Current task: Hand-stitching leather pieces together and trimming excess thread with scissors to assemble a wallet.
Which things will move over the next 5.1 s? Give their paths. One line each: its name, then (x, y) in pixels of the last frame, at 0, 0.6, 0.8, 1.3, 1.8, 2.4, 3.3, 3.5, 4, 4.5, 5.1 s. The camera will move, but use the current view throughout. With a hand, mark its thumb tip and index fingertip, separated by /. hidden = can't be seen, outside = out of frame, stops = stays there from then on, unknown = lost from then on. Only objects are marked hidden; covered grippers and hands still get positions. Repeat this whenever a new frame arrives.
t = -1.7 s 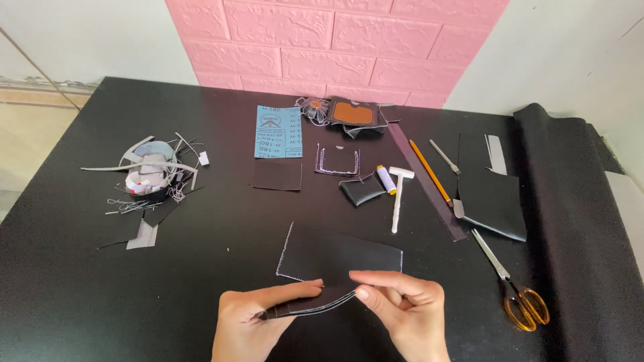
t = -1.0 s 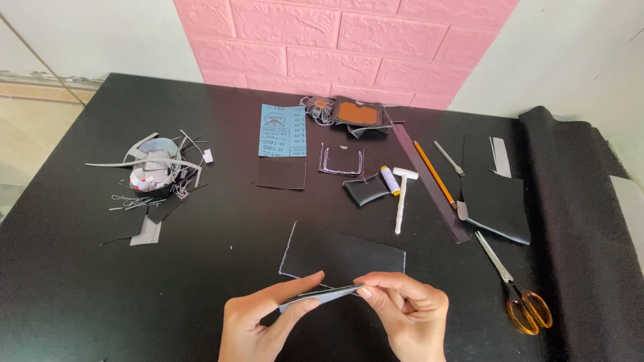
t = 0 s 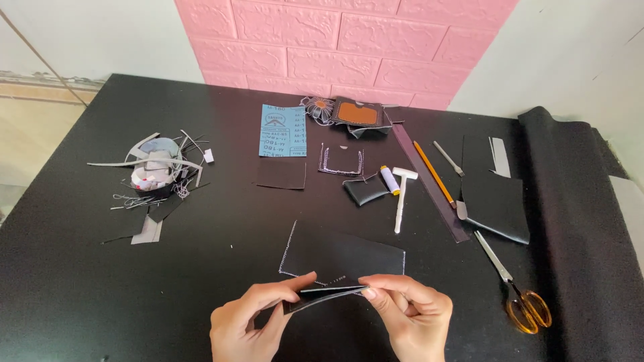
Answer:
layered black leather pieces with grey backing: (324, 296) (326, 302) (326, 300) (329, 296) (325, 303) (326, 296) (363, 332) (362, 331) (339, 307) (345, 309) (342, 316)
left hand: (297, 292)/(298, 301) (278, 293)/(299, 311) (284, 291)/(302, 305) (315, 305)/(304, 304) (310, 288)/(316, 281) (295, 296)/(288, 287) (318, 324)/(327, 324) (325, 317)/(330, 334) (341, 310)/(339, 301) (317, 303)/(329, 288) (315, 306)/(323, 302)
right hand: (364, 291)/(366, 279) (366, 298)/(367, 287) (365, 296)/(364, 285) (364, 290)/(365, 284) (350, 280)/(346, 254) (359, 287)/(362, 272) (409, 346)/(401, 317) (405, 336)/(394, 333) (369, 303)/(369, 299) (372, 288)/(370, 284) (366, 291)/(362, 288)

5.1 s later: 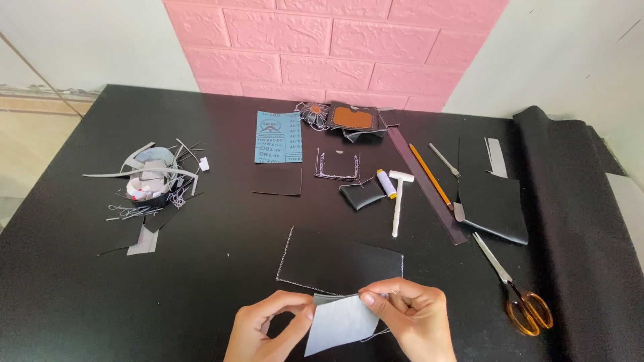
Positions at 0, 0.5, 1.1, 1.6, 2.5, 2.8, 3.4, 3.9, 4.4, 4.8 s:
layered black leather pieces with grey backing: (340, 322) (329, 318) (325, 321) (329, 325) (315, 301) (322, 314) (303, 305) (315, 310) (320, 309) (319, 318)
left hand: (312, 312)/(321, 308) (310, 307)/(323, 301) (312, 310)/(322, 302) (320, 319)/(321, 303) (282, 304)/(284, 299) (291, 306)/(290, 296) (268, 297)/(259, 284) (283, 301)/(279, 293) (291, 300)/(289, 296) (334, 308)/(344, 288)
right hand: (364, 296)/(360, 292) (339, 306)/(335, 284) (332, 300)/(329, 296) (333, 298)/(331, 297) (351, 305)/(352, 274) (353, 298)/(350, 292) (369, 281)/(365, 258) (348, 291)/(344, 285) (353, 285)/(349, 277) (346, 292)/(343, 284)

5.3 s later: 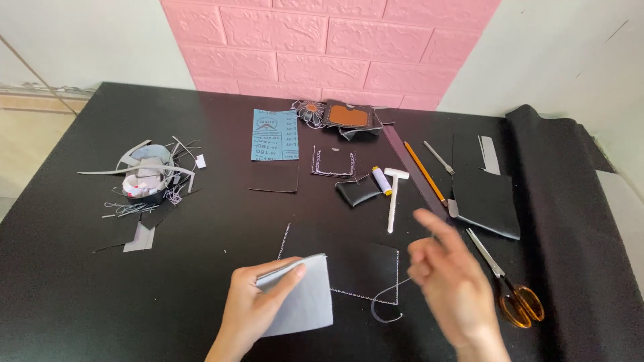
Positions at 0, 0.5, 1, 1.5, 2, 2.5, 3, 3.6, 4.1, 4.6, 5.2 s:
layered black leather pieces with grey backing: (300, 296) (312, 301) (309, 313) (309, 315) (305, 321) (306, 320) (303, 323) (297, 327) (299, 326) (301, 327) (304, 331)
sewing needle with white thread: hidden (364, 279) (338, 282) (337, 283) (336, 288) (333, 285) (331, 289) (328, 295) (328, 292) (329, 295) (331, 300)
left hand: (301, 270)/(306, 264) (312, 275)/(316, 255) (306, 287)/(315, 270) (305, 291)/(314, 273) (301, 297)/(317, 282) (303, 291)/(313, 278) (304, 297)/(318, 282) (310, 303)/(320, 290) (314, 303)/(319, 281) (310, 300)/(323, 286) (313, 312)/(328, 297)
right hand: (431, 247)/(420, 215) (367, 282)/(364, 279) (340, 292)/(335, 289) (340, 293)/(335, 289) (337, 299)/(332, 296) (336, 294)/(329, 291) (335, 299)/(328, 294) (329, 307)/(323, 305) (330, 302)/(324, 302) (332, 306)/(325, 301) (335, 305)/(329, 312)

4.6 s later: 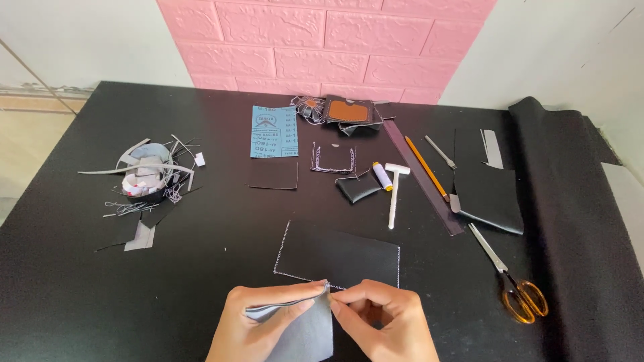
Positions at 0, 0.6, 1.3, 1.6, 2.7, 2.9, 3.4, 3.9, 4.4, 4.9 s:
layered black leather pieces with grey backing: (300, 327) (304, 330) (310, 311) (307, 305) (295, 320) (296, 305) (300, 297) (305, 307) (311, 309) (318, 311)
sewing needle with white thread: (329, 294) (331, 298) (339, 300) (338, 299) (333, 295) (329, 286) (329, 275) (326, 271) (334, 272) (346, 280)
left hand: (309, 300)/(323, 285) (312, 311)/(327, 296) (322, 329)/(336, 305) (344, 358)/(349, 330) (320, 324)/(336, 304) (310, 294)/(321, 281) (308, 281)/(319, 270) (317, 291)/(325, 280) (314, 283)/(322, 280) (321, 287)/(321, 291)
right hand: (332, 304)/(324, 299) (335, 304)/(329, 311) (341, 302)/(339, 306) (347, 315)/(347, 325) (336, 305)/(335, 312) (329, 296)/(323, 309) (331, 288)/(330, 310) (348, 269)/(335, 278) (343, 267)/(336, 276) (348, 262)/(344, 275)

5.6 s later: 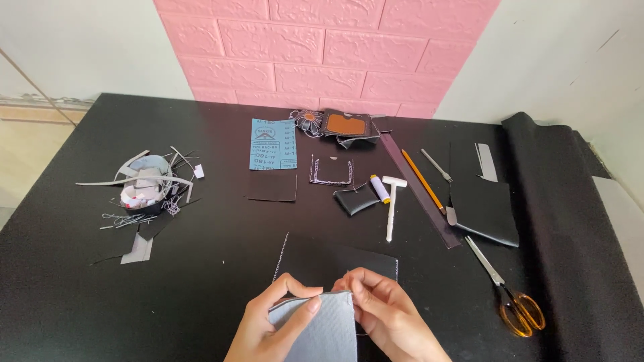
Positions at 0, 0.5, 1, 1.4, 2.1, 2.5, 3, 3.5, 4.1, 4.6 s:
layered black leather pieces with grey backing: (319, 327) (316, 323) (321, 327) (324, 321) (332, 309) (335, 318) (331, 311) (330, 311) (334, 319) (334, 319)
sewing needle with white thread: (348, 283) (344, 273) (346, 276) (354, 271) (372, 268) (373, 268) (367, 268) (364, 263) (374, 275) (375, 275)
left hand: (317, 300)/(320, 305) (315, 300)/(317, 306) (321, 303)/(326, 298) (307, 298)/(314, 292) (295, 299)/(309, 287) (305, 313)/(316, 307) (304, 301)/(309, 285) (300, 297)/(306, 286) (304, 302)/(311, 293) (305, 302)/(311, 292)
right hand: (353, 278)/(339, 288) (341, 306)/(331, 289) (341, 296)/(338, 296) (350, 290)/(347, 293) (365, 288)/(363, 289) (365, 287)/(360, 287) (359, 290)/(359, 287) (348, 299)/(350, 280) (339, 298)/(340, 290) (341, 298)/(342, 289)

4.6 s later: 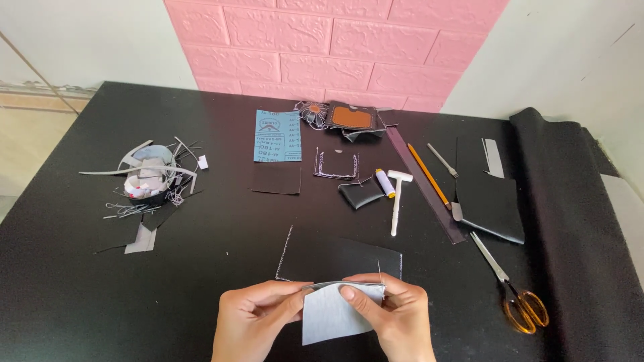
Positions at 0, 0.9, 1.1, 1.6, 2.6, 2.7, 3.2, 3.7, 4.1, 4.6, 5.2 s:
sewing needle with white thread: (379, 269) (382, 277) (383, 274) (381, 273) (379, 271) (379, 271) (376, 268) (363, 263) (362, 259) (360, 262) (364, 258)
left hand: (309, 295)/(314, 285) (306, 294)/(312, 286) (306, 295)/(312, 286) (306, 297)/(311, 286) (310, 294)/(312, 283) (310, 294)/(311, 283) (308, 295)/(308, 285) (300, 291)/(299, 277) (301, 296)/(296, 282) (297, 294)/(293, 282) (302, 288)/(302, 280)
right hand: (344, 292)/(345, 283) (343, 297)/(344, 283) (343, 297)/(345, 281) (343, 295)/(345, 282) (341, 289)/(343, 281) (341, 290)/(343, 281) (341, 289)/(339, 282) (349, 278)/(347, 277) (354, 269)/(348, 279) (349, 275)/(344, 281) (356, 272)/(351, 275)

